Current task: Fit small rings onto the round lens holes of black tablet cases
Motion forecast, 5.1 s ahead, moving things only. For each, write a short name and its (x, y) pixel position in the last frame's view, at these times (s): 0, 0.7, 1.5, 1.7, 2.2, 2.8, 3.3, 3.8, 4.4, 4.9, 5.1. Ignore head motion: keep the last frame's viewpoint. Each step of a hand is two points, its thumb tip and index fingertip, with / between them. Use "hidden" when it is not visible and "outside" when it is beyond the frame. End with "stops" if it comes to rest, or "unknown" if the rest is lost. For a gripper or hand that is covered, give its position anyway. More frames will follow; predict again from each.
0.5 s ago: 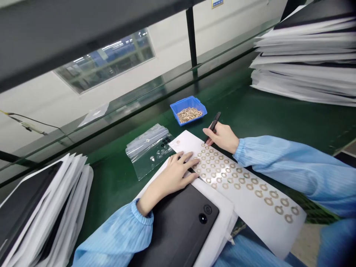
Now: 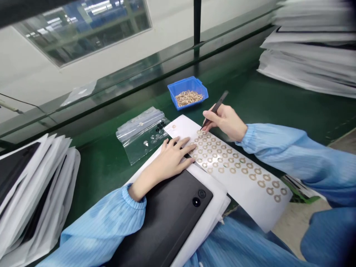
black tweezers: (215, 110) (207, 160) (208, 158) (209, 158) (223, 165) (228, 173) (226, 149) (190, 68) (154, 124) (153, 126) (154, 121)
tan adhesive ring: (199, 132) (202, 193) (202, 192) (202, 192) (203, 191) (203, 193) (211, 187) hidden hidden hidden hidden
left hand: (195, 158)/(197, 146) (185, 200)/(194, 189) (186, 210)/(201, 203) (187, 210)/(201, 201) (192, 207)/(204, 193) (188, 206)/(201, 196) (188, 203)/(198, 192) (189, 206)/(198, 194) (162, 163)/(155, 149) stops
right hand: (202, 113)/(208, 116) (195, 166)/(203, 168) (195, 168)/(205, 168) (197, 171)/(204, 171) (207, 177)/(209, 176) (207, 186)/(210, 183) (215, 162)/(216, 166) (187, 77)/(186, 74) (153, 129)/(155, 128) (152, 129)/(154, 127) (155, 127)/(156, 127)

